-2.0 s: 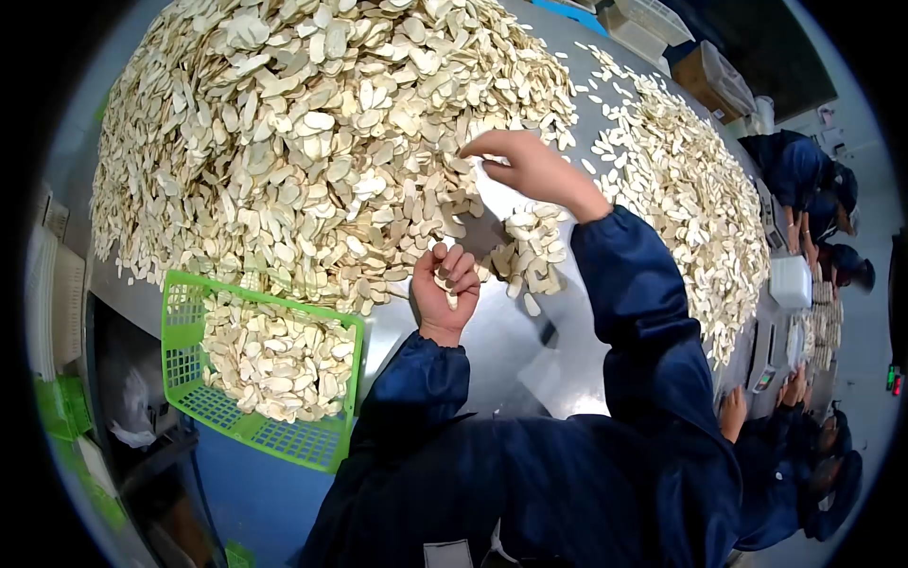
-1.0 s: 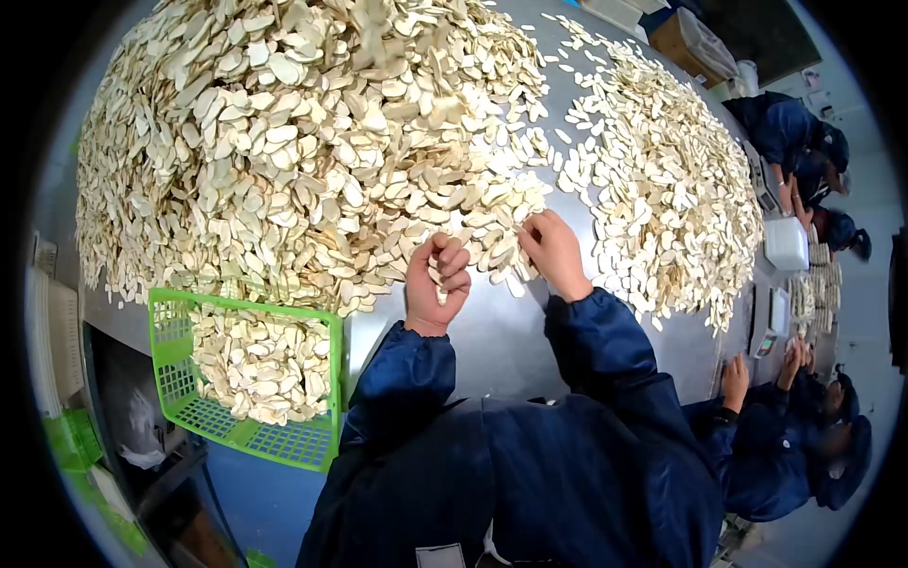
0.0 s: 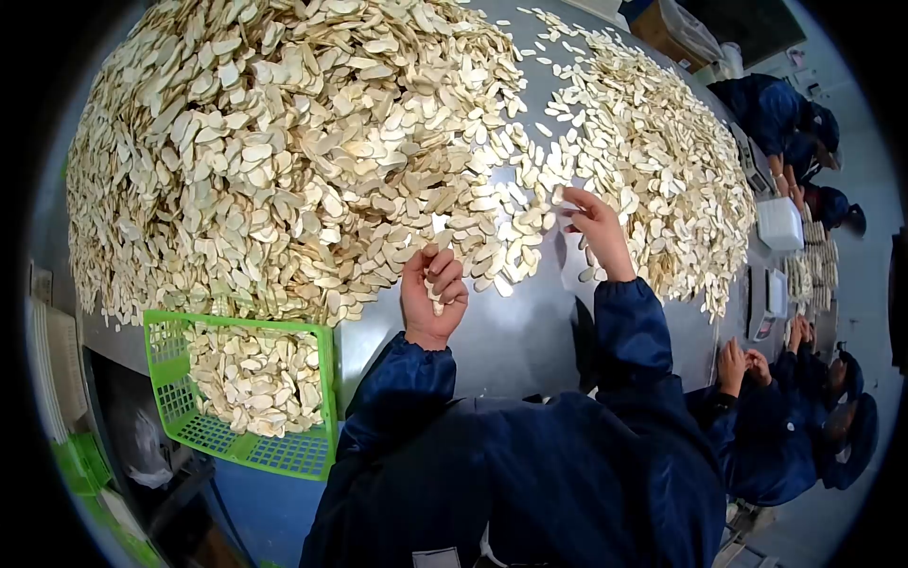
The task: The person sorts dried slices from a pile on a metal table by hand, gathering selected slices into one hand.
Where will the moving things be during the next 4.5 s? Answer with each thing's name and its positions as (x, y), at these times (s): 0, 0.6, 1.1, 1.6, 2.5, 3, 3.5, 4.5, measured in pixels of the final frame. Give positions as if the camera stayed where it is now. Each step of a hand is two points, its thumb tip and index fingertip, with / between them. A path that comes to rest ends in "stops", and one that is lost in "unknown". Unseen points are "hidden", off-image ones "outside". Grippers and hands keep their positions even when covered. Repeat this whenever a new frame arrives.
handful of pale dried slices: (433, 291) (453, 289) (463, 293) (455, 289) (440, 281) (440, 284) (439, 278) (405, 279)
left hand: (419, 250)/(425, 257) (448, 256)/(458, 248) (451, 253)/(472, 253) (437, 256)/(450, 257) (428, 243)/(438, 246) (430, 249)/(441, 253) (423, 244)/(436, 218) (381, 244)/(391, 235)
right hand: (573, 213)/(564, 194) (560, 230)/(562, 240) (768, 252)/(683, 140) unknown

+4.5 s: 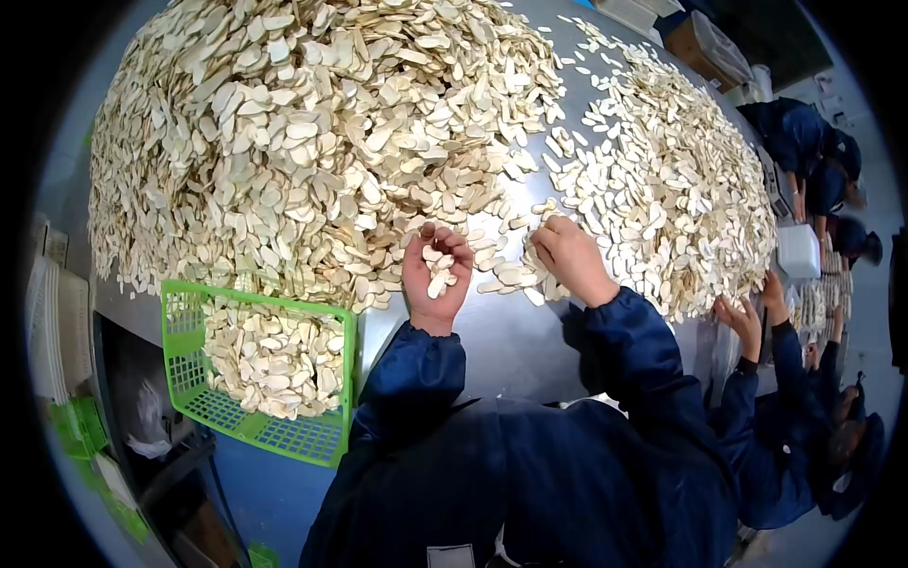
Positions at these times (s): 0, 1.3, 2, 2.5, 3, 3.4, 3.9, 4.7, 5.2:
handful of pale dried slices: (438, 271) (438, 268) (439, 268) (445, 268) (448, 279) (454, 279) (473, 279) (478, 292) (475, 290)
left hand: (416, 235)/(428, 226) (416, 235)/(426, 214) (418, 235)/(430, 214) (425, 235)/(433, 220) (430, 240)/(441, 232) (435, 240)/(449, 234) (455, 244)/(472, 229) (471, 253)/(481, 255) (465, 250)/(475, 249)
right hand: (541, 246)/(536, 240) (504, 250)/(507, 244) (523, 227)/(529, 223) (523, 274)/(524, 266) (569, 292)/(583, 274) (583, 282)/(584, 271) (529, 284)/(534, 268) (545, 281)/(555, 281) (558, 317)/(566, 305)

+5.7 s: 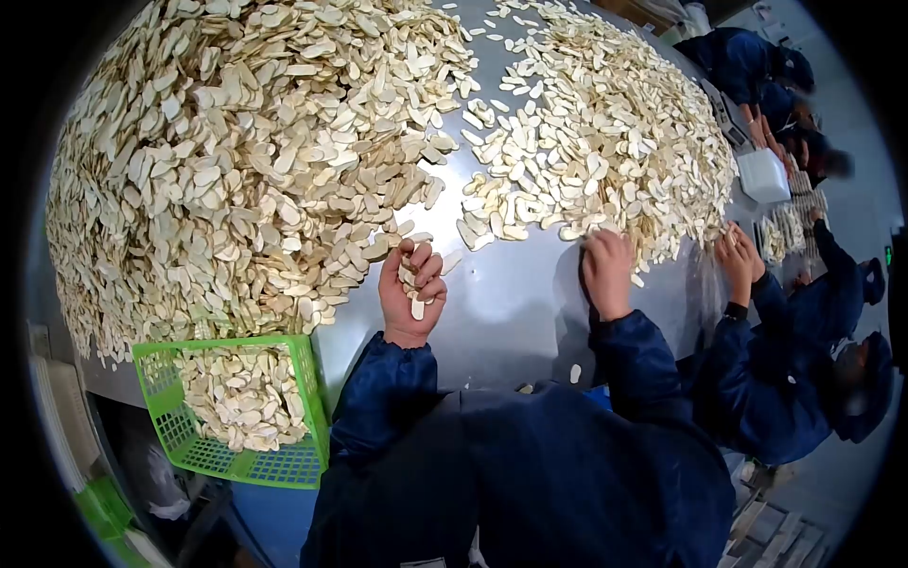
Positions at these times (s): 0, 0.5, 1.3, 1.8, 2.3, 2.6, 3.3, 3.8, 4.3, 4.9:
handful of pale dried slices: (413, 290) (417, 287) (473, 307) (494, 326) (475, 313) (478, 311) (478, 305) (469, 311) stops
left hand: (395, 250)/(406, 248) (400, 248)/(410, 247) (466, 275)/(478, 264) (499, 289)/(510, 287) (476, 276)/(488, 278) (480, 276)/(490, 279) (465, 270)/(478, 262) (463, 273)/(475, 274) (463, 272)/(484, 262) (470, 274)/(479, 278)
right hand: (590, 252)/(589, 242) (576, 243)/(577, 236) (592, 262)/(590, 255) (588, 339)/(578, 333) (507, 220)/(508, 198) (543, 209)/(547, 197) (520, 217)/(523, 213) (514, 185)/(516, 187) (512, 220)/(510, 219) (557, 200)/(565, 191)

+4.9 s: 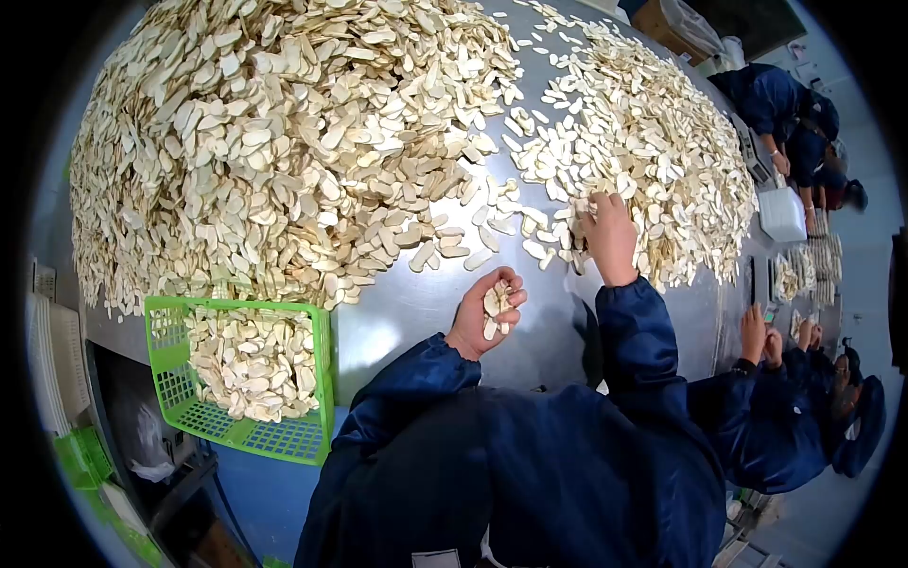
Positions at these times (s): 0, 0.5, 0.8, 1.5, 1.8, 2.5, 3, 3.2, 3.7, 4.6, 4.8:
handful of pale dried slices: (497, 308) (497, 308) (496, 307) (495, 311) (496, 307) (489, 309) (493, 312) (494, 308) (469, 303) (483, 285) (486, 285)
left hand: (498, 272)/(506, 276) (499, 272)/(508, 278) (496, 272)/(506, 277) (498, 275)/(506, 280) (492, 268)/(504, 263) (488, 269)/(496, 277) (493, 272)/(494, 287) (493, 268)/(496, 282) (458, 253)/(461, 261) (482, 252)/(493, 248) (486, 252)/(493, 249)
right hand: (586, 212)/(595, 204) (578, 199)/(585, 194) (523, 243)/(525, 228) (496, 190)/(505, 187) (521, 215)/(531, 218) (613, 214)/(606, 206) (544, 168)/(535, 147) (574, 200)/(558, 186) (474, 298)/(462, 290) (517, 131)/(519, 123) (559, 158)/(558, 147)

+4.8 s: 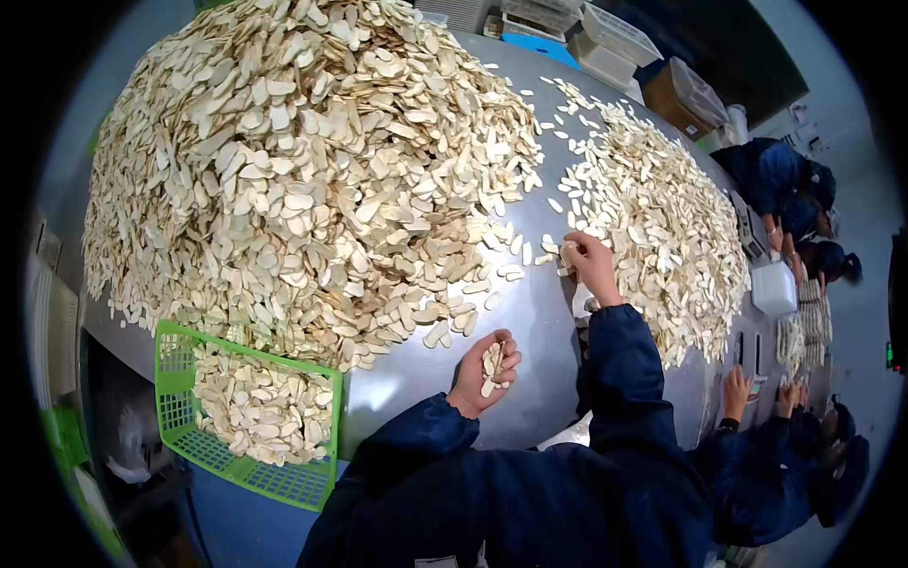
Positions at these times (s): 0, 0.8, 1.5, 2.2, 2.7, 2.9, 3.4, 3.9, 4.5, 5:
pale oval dried slice: hidden (533, 246) (540, 302) hidden hidden hidden hidden hidden hidden hidden
left hand: (496, 337)/(504, 336) (500, 340)/(507, 346) (496, 336)/(512, 330) (500, 343)/(519, 340) (503, 346)/(519, 348) (503, 345)/(520, 347) (498, 338)/(518, 333) (512, 349)/(521, 357) (509, 347)/(521, 346) (506, 347)/(515, 348)
right hand: (570, 251)/(569, 239) (539, 243)/(538, 243) (547, 291)/(540, 291) (541, 234)/(546, 220) (512, 281)/(500, 267) (511, 284)/(507, 276) (540, 294)/(534, 289) (561, 286)/(556, 275) (589, 302)/(586, 294) (565, 281)/(570, 275)

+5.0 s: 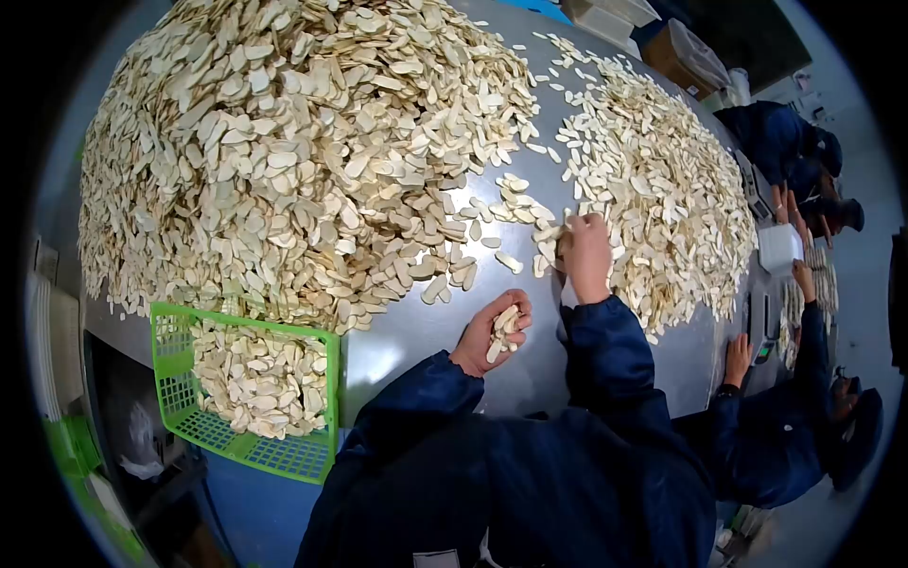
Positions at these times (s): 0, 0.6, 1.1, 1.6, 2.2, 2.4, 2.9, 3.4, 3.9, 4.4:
handful of pale dried slices: (504, 332) (503, 329) (502, 329) (513, 379) (508, 367) (505, 362) (508, 355) stops
left hand: (508, 299)/(517, 300) (507, 298)/(517, 295) (506, 298)/(516, 295) (538, 354)/(535, 377) (532, 340)/(536, 357) (528, 334)/(533, 349) (527, 326)/(532, 339) (526, 327)/(531, 339) (526, 328)/(532, 339) (527, 318)/(539, 325)
right hand: (568, 230)/(572, 224) (560, 207)/(559, 199) (573, 210)/(572, 205) (436, 278)/(424, 254) (486, 241)/(483, 231) (486, 241)/(486, 234) (523, 231)/(524, 233) (475, 262)/(482, 252) (487, 267)/(489, 262) (533, 262)/(532, 271)

